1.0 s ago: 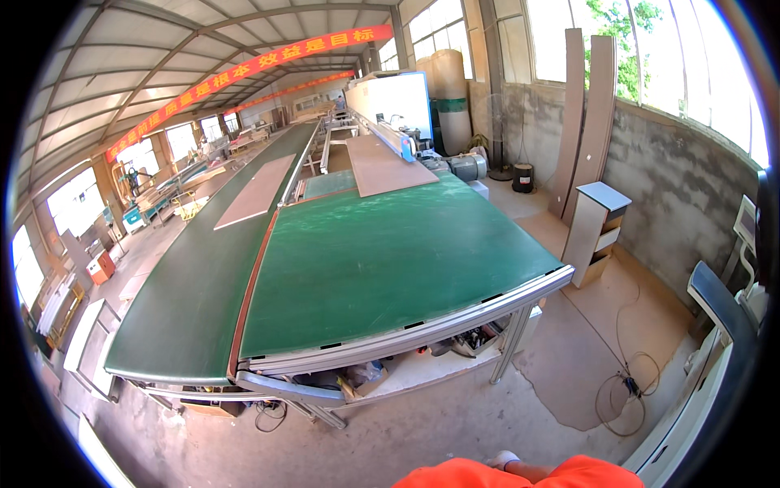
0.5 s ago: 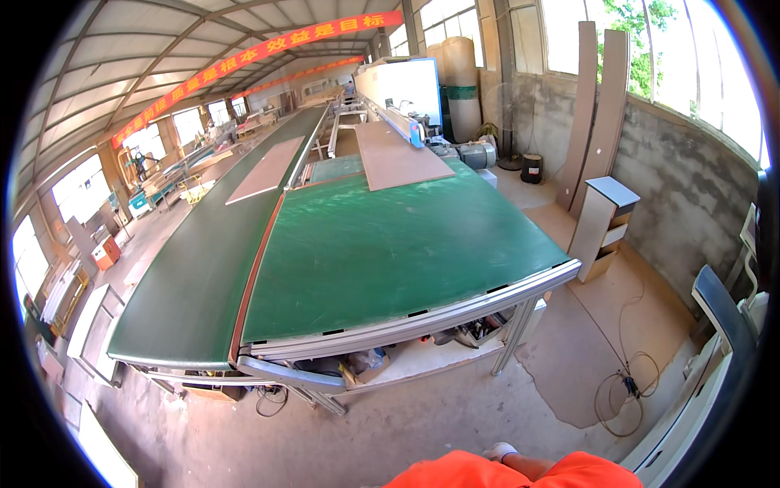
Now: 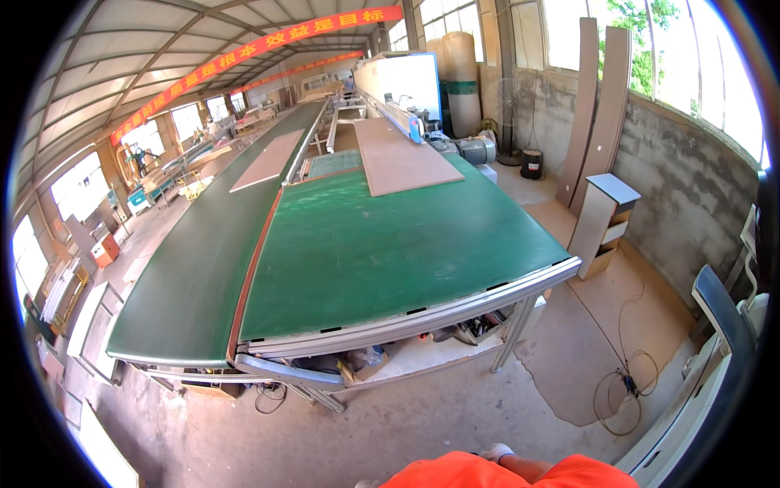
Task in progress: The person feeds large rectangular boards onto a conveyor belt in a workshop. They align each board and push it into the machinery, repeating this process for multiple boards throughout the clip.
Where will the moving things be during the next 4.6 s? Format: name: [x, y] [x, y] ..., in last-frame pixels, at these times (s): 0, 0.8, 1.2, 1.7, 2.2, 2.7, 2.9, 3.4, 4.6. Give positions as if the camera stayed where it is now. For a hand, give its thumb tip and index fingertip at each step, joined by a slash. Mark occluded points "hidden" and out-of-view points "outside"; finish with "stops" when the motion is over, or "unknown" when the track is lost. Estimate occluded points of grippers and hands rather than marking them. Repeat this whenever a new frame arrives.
large brown board with yellow sticker: [395, 148] [395, 148] [395, 148] [395, 148] [395, 148] [395, 148] [395, 148] [531, 177] [588, 255]
left hand: [382, 478]/[380, 477] [384, 480]/[382, 478] [385, 482]/[384, 480] [383, 483]/[381, 481] [384, 455]/[382, 457] [369, 343]/[376, 355] [376, 326]/[388, 341] [382, 327]/[386, 339] [400, 419]/[391, 437]
right hand: [479, 456]/[487, 457] [476, 455]/[485, 457] [477, 456]/[485, 458] [478, 456]/[484, 457] [500, 443]/[506, 445] [520, 427]/[523, 430] [526, 401]/[528, 403] [563, 300]/[566, 300] [585, 349]/[578, 361]

